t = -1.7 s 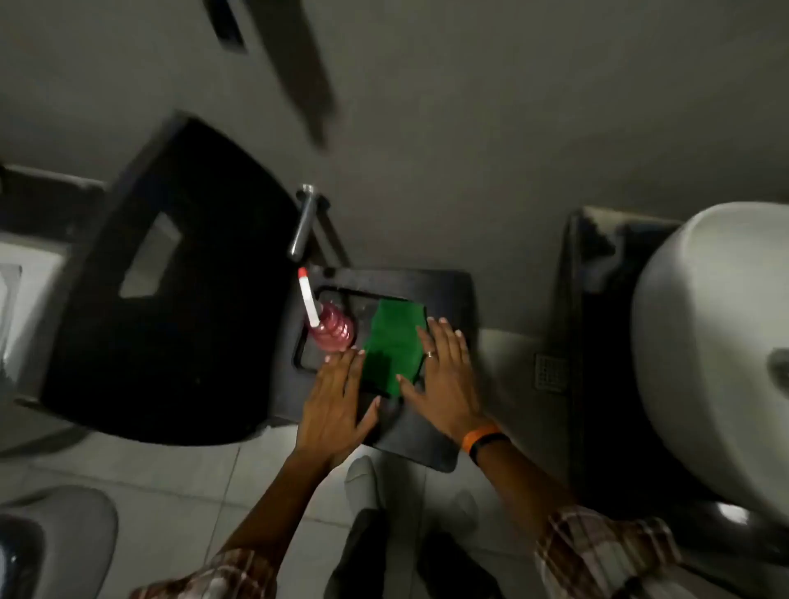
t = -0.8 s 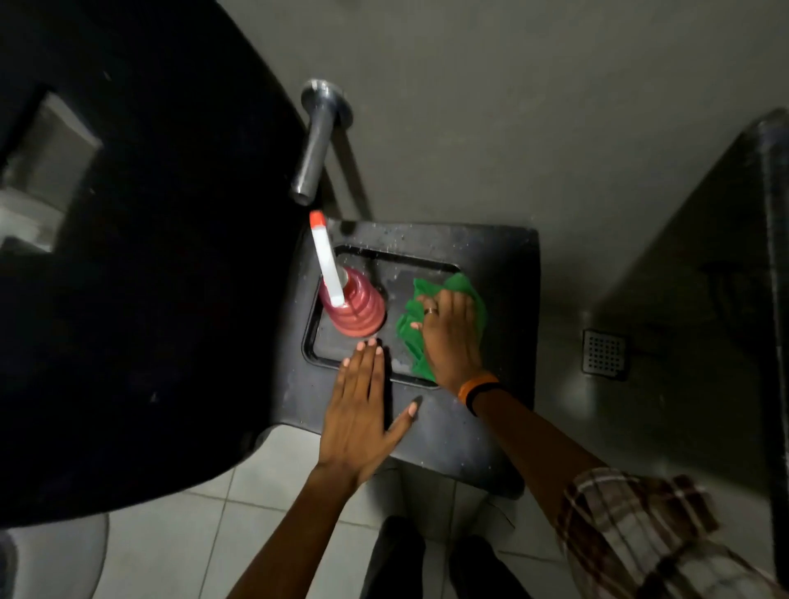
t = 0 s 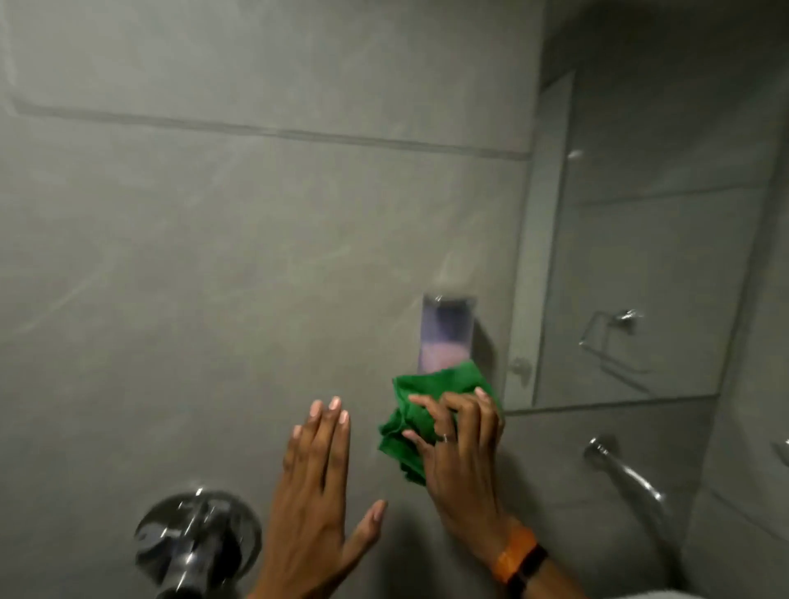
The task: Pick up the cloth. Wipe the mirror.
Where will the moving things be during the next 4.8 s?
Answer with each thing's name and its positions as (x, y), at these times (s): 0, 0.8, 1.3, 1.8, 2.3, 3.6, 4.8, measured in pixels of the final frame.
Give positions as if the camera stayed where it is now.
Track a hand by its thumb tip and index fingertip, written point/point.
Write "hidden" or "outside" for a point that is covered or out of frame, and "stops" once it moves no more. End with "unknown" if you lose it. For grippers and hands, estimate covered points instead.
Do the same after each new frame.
green cloth: (434, 414) (581, 103) (561, 84) (562, 71) (581, 66) (740, 164) (689, 392)
left hand: (387, 481)/(349, 408) (518, 136)/(491, 71) (507, 92)/(493, 37) (515, 87)/(506, 25) (515, 89)/(505, 27) (508, 90)/(501, 28) (513, 131)/(503, 72)
right hand: (413, 411)/(428, 381) (565, 82)/(581, 55) (525, 84)/(565, 35) (536, 75)/(559, 18) (557, 67)/(578, 11) (726, 151)/(762, 125) (681, 371)/(717, 371)

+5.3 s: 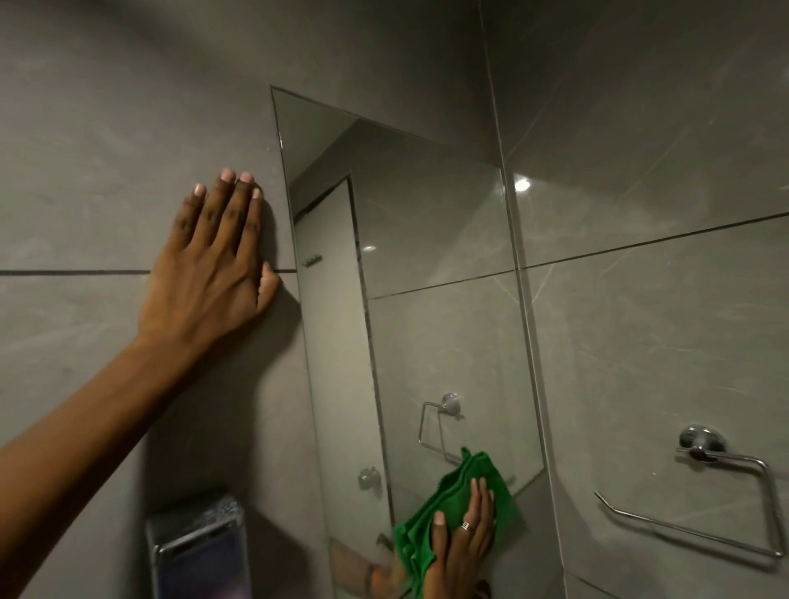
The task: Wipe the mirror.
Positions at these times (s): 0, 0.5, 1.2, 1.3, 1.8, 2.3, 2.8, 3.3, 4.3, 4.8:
green cloth: (463, 494) (356, 526) (320, 207) (315, 169) (363, 142) (453, 179) (497, 222) (514, 342) (503, 496) (369, 542)

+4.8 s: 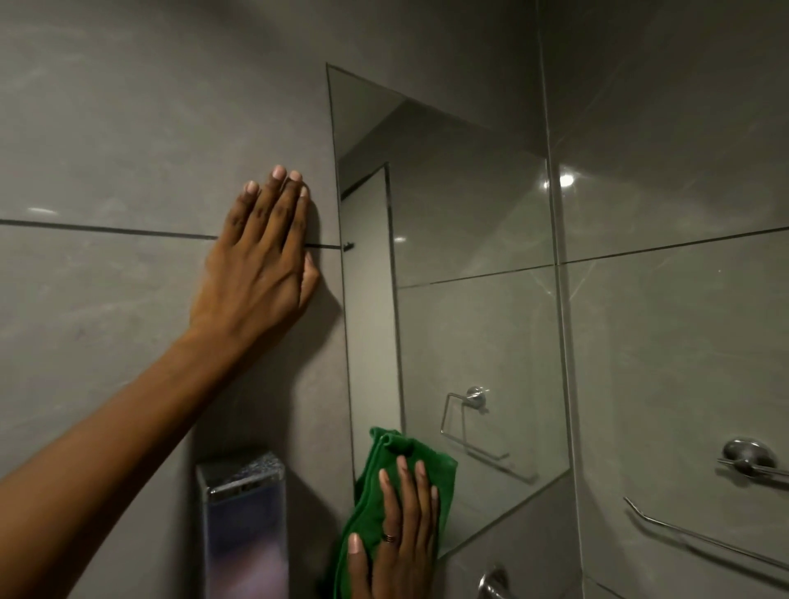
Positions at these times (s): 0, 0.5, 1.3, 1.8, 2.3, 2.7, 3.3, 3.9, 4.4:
green cloth: (394, 516) (353, 319) (387, 120) (474, 173) (531, 196) (543, 250) (552, 428) (485, 519) (371, 518)
left hand: (307, 245)/(286, 173) (308, 245)/(293, 178) (311, 248)/(294, 178) (314, 249)/(295, 176) (313, 252)/(295, 181) (314, 254)/(300, 183) (315, 252)/(299, 178) (318, 252)/(301, 179) (308, 247)/(294, 177)
right hand: (364, 511)/(391, 459) (324, 309)/(338, 253) (369, 111)/(377, 73) (462, 158)/(471, 130) (523, 177)/(532, 158) (539, 241)/(546, 219) (546, 413)/(561, 394) (471, 500)/(495, 473) (333, 537)/(353, 478)

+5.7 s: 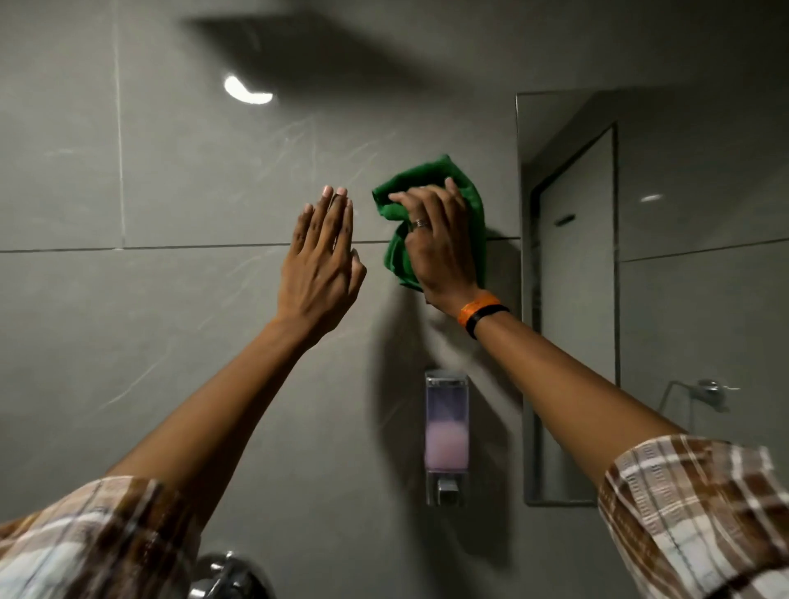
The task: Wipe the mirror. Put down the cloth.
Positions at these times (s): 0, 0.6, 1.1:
green cloth: (429, 222) (348, 583) outside
left hand: (347, 252)/(339, 200) outside/(269, 546) outside
right hand: (427, 223)/(404, 192) outside/(324, 555) outside

